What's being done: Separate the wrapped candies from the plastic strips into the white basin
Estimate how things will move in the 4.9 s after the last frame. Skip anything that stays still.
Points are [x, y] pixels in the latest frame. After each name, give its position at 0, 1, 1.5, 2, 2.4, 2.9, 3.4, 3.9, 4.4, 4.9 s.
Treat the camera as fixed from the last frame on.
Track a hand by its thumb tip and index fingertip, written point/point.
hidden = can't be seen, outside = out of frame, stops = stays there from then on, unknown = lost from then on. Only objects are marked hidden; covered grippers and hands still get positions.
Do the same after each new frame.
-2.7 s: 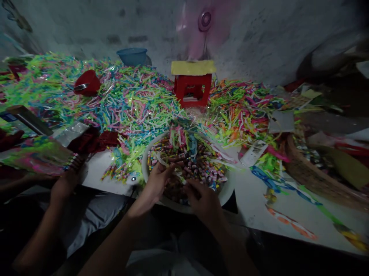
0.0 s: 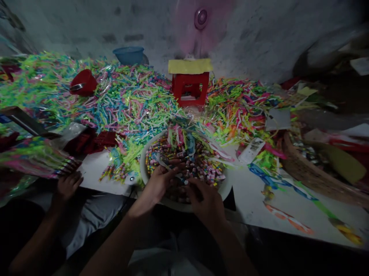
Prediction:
light blue plastic strip with candy: [169, 169] [168, 168] [166, 170] [116, 142] hidden hidden hidden hidden hidden hidden
yellow-green plastic strip with candy: hidden hidden hidden hidden [191, 192] [170, 165] [169, 166] [170, 168] [172, 170] [141, 155]
right hand: [188, 187]/[186, 181] [187, 186]/[182, 181] [182, 185]/[180, 187] [226, 167]/[223, 162] [202, 186]/[188, 177] [212, 179]/[214, 179] [192, 189]/[188, 186] [187, 183]/[184, 183] [185, 181]/[181, 183] [188, 187]/[187, 179]

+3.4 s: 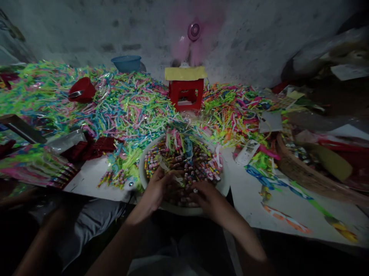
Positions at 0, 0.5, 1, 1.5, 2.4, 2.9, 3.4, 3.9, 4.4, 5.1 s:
yellow-green plastic strip with candy: [168, 170] [169, 172] [171, 174] [140, 160] hidden hidden hidden hidden hidden hidden
pink plastic strip with candy: [219, 156] [219, 156] [219, 156] [219, 156] [226, 154] [220, 153] [225, 153] [170, 165] [167, 169] [167, 170]
left hand: [176, 171]/[175, 167] [173, 169]/[174, 165] [174, 171]/[174, 166] [146, 158]/[143, 153] [174, 174]/[181, 168] [176, 178]/[183, 174] [177, 176]/[180, 171] [176, 173]/[179, 169] [168, 165]/[166, 157] [89, 155]/[97, 152]
right hand: [191, 192]/[188, 190] [186, 187]/[183, 187] [184, 185]/[180, 187] [187, 190]/[185, 182] [226, 158]/[227, 154] [218, 156]/[218, 157] [219, 148]/[219, 156] [186, 168]/[183, 169] [186, 183]/[184, 181] [182, 186]/[182, 185]

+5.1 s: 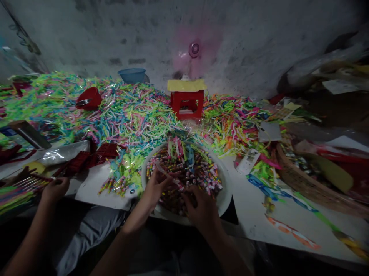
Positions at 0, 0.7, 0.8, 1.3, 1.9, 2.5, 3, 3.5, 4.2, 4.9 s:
pink plastic strip with candy: [170, 177] [144, 166] [132, 153] hidden hidden hidden hidden hidden hidden hidden
light blue plastic strip with candy: hidden hidden hidden hidden [187, 181] [184, 187] [174, 185] [176, 186] [175, 184] [155, 174]
left hand: [96, 161]/[103, 157] [148, 164]/[147, 161] [137, 158]/[135, 153] [187, 172]/[196, 164] [175, 169]/[176, 171] [173, 178]/[176, 178] [178, 180]/[180, 178] [181, 183]/[177, 175] [180, 182]/[175, 171] [165, 179]/[160, 168]
right hand: [184, 194]/[184, 192] [181, 208]/[180, 198] [184, 223]/[181, 214] [201, 204]/[194, 207] [201, 193]/[201, 184] [210, 204]/[195, 190] [187, 207]/[191, 188] [196, 196]/[191, 194] [196, 202]/[189, 198] [185, 193]/[184, 192]

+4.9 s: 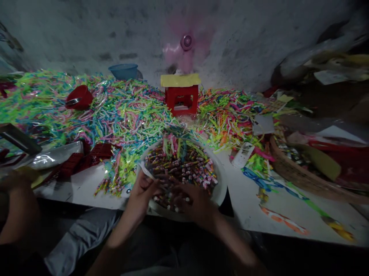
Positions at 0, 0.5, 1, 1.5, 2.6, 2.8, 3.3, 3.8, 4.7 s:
yellow-green plastic strip with candy: hidden hidden [167, 172] [167, 174] [165, 178] [164, 178] [164, 178] [162, 181] [130, 149]
left hand: [159, 178]/[154, 167] [138, 156]/[137, 149] [176, 179]/[180, 179] [177, 181]/[176, 171] [171, 175]/[169, 173] [171, 175]/[168, 172] [172, 175]/[169, 171] [170, 180]/[172, 175] [131, 157]/[130, 149]
right hand: [180, 191]/[179, 190] [202, 158]/[203, 158] [201, 182]/[199, 180] [208, 182]/[210, 173] [181, 195]/[178, 190] [180, 194]/[178, 188] [180, 194]/[176, 190] [173, 194]/[174, 197] [181, 152]/[184, 144]

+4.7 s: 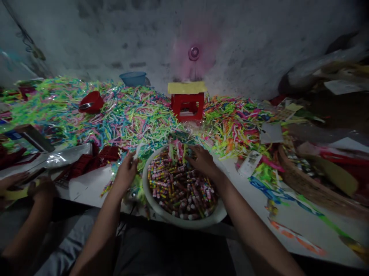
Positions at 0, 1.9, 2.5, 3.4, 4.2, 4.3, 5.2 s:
left hand: [139, 160]/[138, 153] [181, 183]/[179, 176] [178, 183]/[174, 171] [179, 183]/[176, 176] [178, 185]/[179, 180] [177, 187]/[179, 181] unknown
right hand: [187, 157]/[189, 149] [194, 190]/[188, 184] [185, 200]/[184, 197] [191, 198]/[190, 197] [183, 198]/[183, 197] [182, 199]/[178, 191] [200, 168]/[200, 165]

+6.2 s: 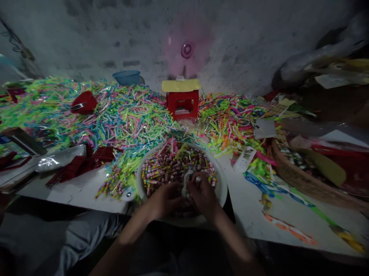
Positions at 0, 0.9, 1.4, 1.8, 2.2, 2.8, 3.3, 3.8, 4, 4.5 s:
light blue plastic strip with candy: [186, 182] [164, 181] [165, 182] [157, 176] [123, 156] hidden hidden hidden hidden hidden
yellow-green plastic strip with candy: hidden [181, 151] [181, 151] [181, 151] [181, 151] [187, 148] [177, 174] [163, 174] [162, 175] [163, 177]
left hand: [184, 198]/[187, 193] [175, 183]/[176, 187] [177, 185]/[166, 194] [168, 181]/[160, 189] [129, 161]/[126, 162] [183, 151]/[182, 149] [171, 180]/[183, 179] [175, 178]/[177, 176] [172, 177]/[172, 172] [173, 178]/[172, 173]
right hand: [191, 179]/[193, 180] [186, 194]/[182, 191] [182, 191]/[179, 189] [177, 188]/[176, 187] [210, 177]/[209, 172] [208, 176]/[207, 174] [182, 195]/[184, 197] [184, 191]/[183, 191] [183, 195]/[180, 193] [180, 197]/[180, 195]

